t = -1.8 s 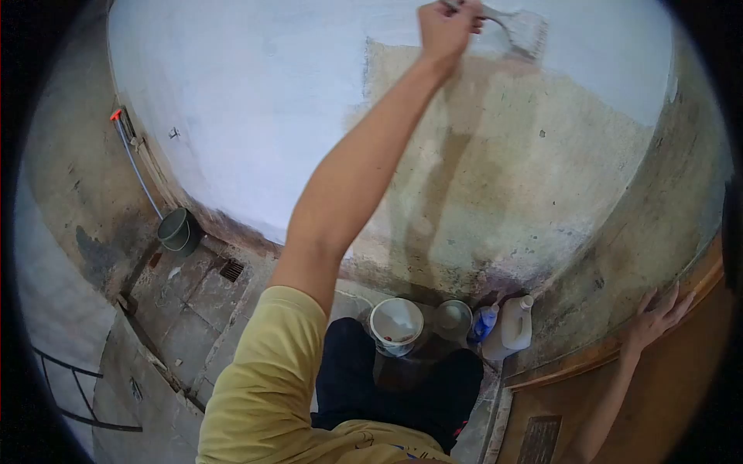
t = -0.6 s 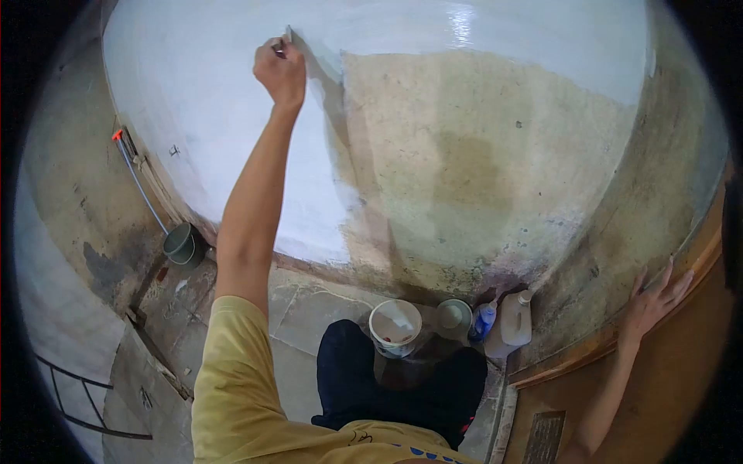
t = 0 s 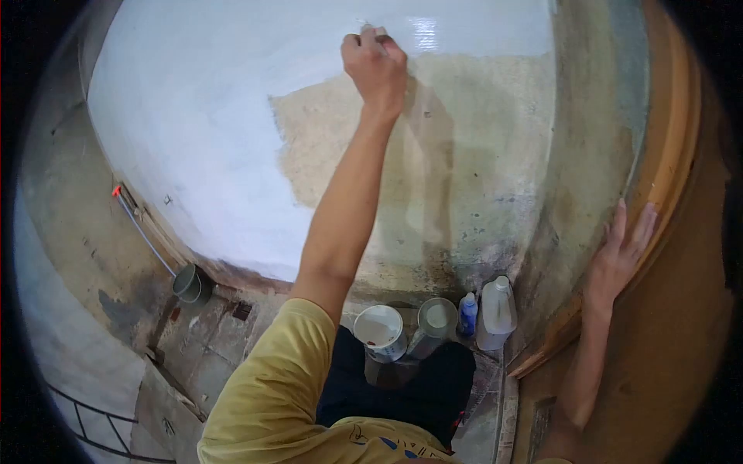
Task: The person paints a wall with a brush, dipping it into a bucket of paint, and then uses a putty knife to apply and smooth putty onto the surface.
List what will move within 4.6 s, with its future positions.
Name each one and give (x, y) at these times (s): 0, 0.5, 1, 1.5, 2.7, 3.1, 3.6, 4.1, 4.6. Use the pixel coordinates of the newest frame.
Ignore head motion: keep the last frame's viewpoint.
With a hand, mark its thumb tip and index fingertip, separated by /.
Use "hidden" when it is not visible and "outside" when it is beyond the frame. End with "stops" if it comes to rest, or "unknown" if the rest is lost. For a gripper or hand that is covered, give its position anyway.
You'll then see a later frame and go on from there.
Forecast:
wide paint brush: (371, 29) (546, 38) (536, 31) (532, 27) (495, 23) (384, 22) (247, 74) (187, 119) (316, 56)
left hand: (382, 36)/(375, 23) (556, 46)/(551, 42) (541, 22)/(539, 32) (521, 11)/(522, 22) (476, 7)/(477, 16) (354, 12)/(356, 18) (219, 80)/(222, 80) (180, 114)/(181, 116) (320, 59)/(318, 50)
right hand: (615, 223)/(624, 198) (621, 237)/(627, 199) (623, 238)/(627, 200) (622, 239)/(626, 199) (622, 230)/(630, 200) (619, 223)/(633, 204) (614, 220)/(623, 197) stops

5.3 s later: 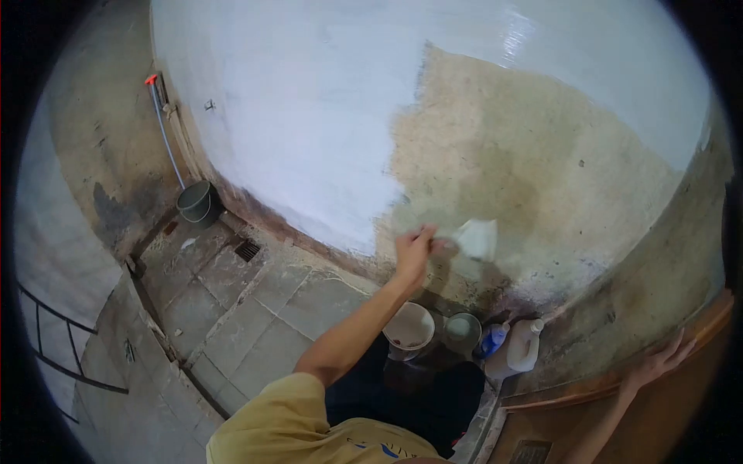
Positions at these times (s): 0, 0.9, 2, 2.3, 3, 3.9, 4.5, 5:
wide paint brush: (460, 239) (297, 57) (384, 28) (468, 29) (471, 262) (407, 330) (399, 317) (407, 343)
left hand: (433, 224)/(435, 229) (298, 55)/(296, 49) (388, 27)/(384, 20) (474, 34)/(472, 26) (465, 248)/(464, 248) (409, 321)/(408, 320) (378, 313)/(382, 312) (398, 355)/(401, 355)
right hand: (671, 337)/(686, 324) (673, 339)/(684, 322) (673, 336)/(686, 323) (671, 334)/(684, 322) (671, 333)/(682, 322) (677, 340)/(674, 349) (674, 335)/(677, 341) (671, 328)/(684, 332)

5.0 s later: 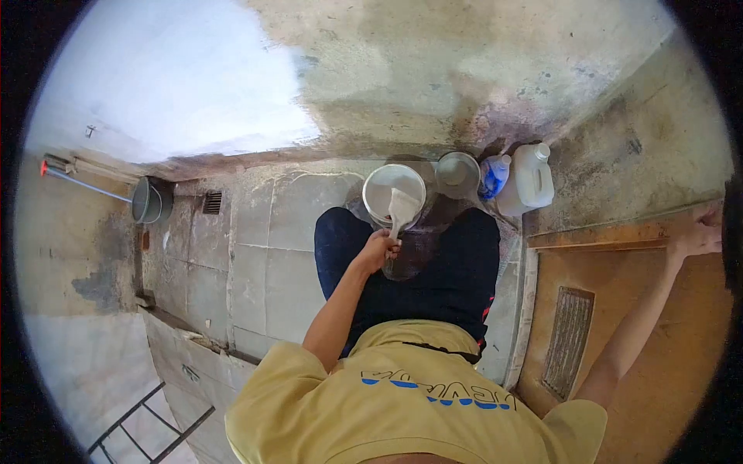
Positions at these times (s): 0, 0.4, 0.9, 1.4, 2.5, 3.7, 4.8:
wide paint brush: (399, 217) (391, 200) (377, 192) (375, 188) (292, 47) hidden hidden
left hand: (395, 235)/(399, 232) (391, 222)/(387, 219) (372, 203)/(366, 211) (368, 190)/(367, 192) (250, 67)/(263, 72) unknown

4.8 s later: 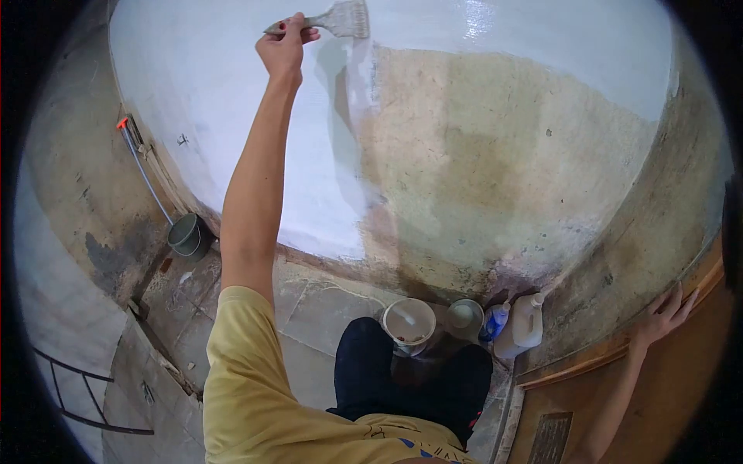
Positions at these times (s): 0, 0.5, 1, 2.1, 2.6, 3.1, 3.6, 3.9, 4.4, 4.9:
wide paint brush: (323, 21) (358, 12) (539, 42) (372, 16) (263, 36) (370, 8) (536, 25) (621, 75) (603, 58) outside
left hand: (301, 11)/(304, 17) (368, 8)/(362, 7) (543, 42)/(540, 41) (345, 5)/(346, 9) (257, 26)/(260, 32) (379, 1)/(372, 3) (539, 26)/(538, 22) (622, 73)/(622, 71) (597, 35)/(595, 44) outside

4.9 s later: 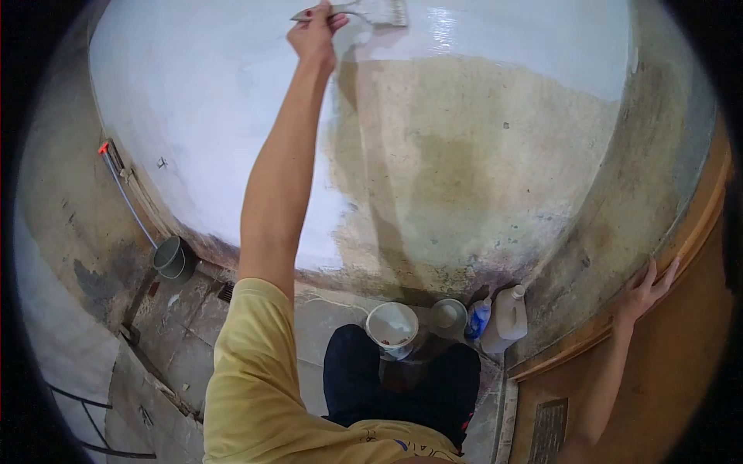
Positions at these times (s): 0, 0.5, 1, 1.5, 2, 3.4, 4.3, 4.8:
wide paint brush: (358, 9) (234, 50) (373, 190) (388, 317) (392, 334) (379, 286) (377, 280) (385, 289)
left hand: (324, 2)/(326, 7) (219, 41)/(222, 47) (352, 171)/(353, 180) (389, 312)/(386, 312) (396, 327)/(390, 326) (359, 293)/(369, 297) (353, 296)/(363, 297) (359, 300)/(368, 301)
right hand: (650, 261)/(656, 252) (648, 261)/(655, 249) (646, 261)/(653, 250) (650, 267)/(657, 258) (660, 265)/(660, 257) (654, 261)/(656, 259) (372, 333)/(380, 323) (390, 340)/(394, 336)

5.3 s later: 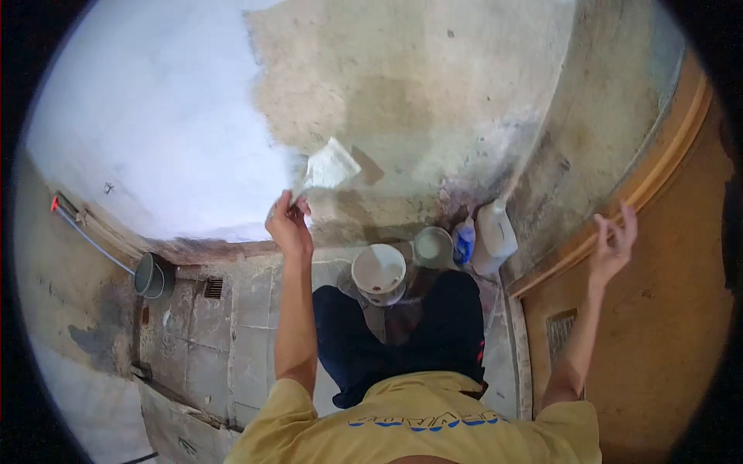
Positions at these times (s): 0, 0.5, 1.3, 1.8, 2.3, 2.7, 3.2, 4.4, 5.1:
wide paint brush: (316, 176) (195, 8) outside outside outside outside outside outside outside
left hand: (284, 190)/(291, 192) (164, 20)/(174, 21) outside outside outside outside outside outside outside
right hand: (603, 215)/(604, 216) (611, 171)/(611, 167) stops

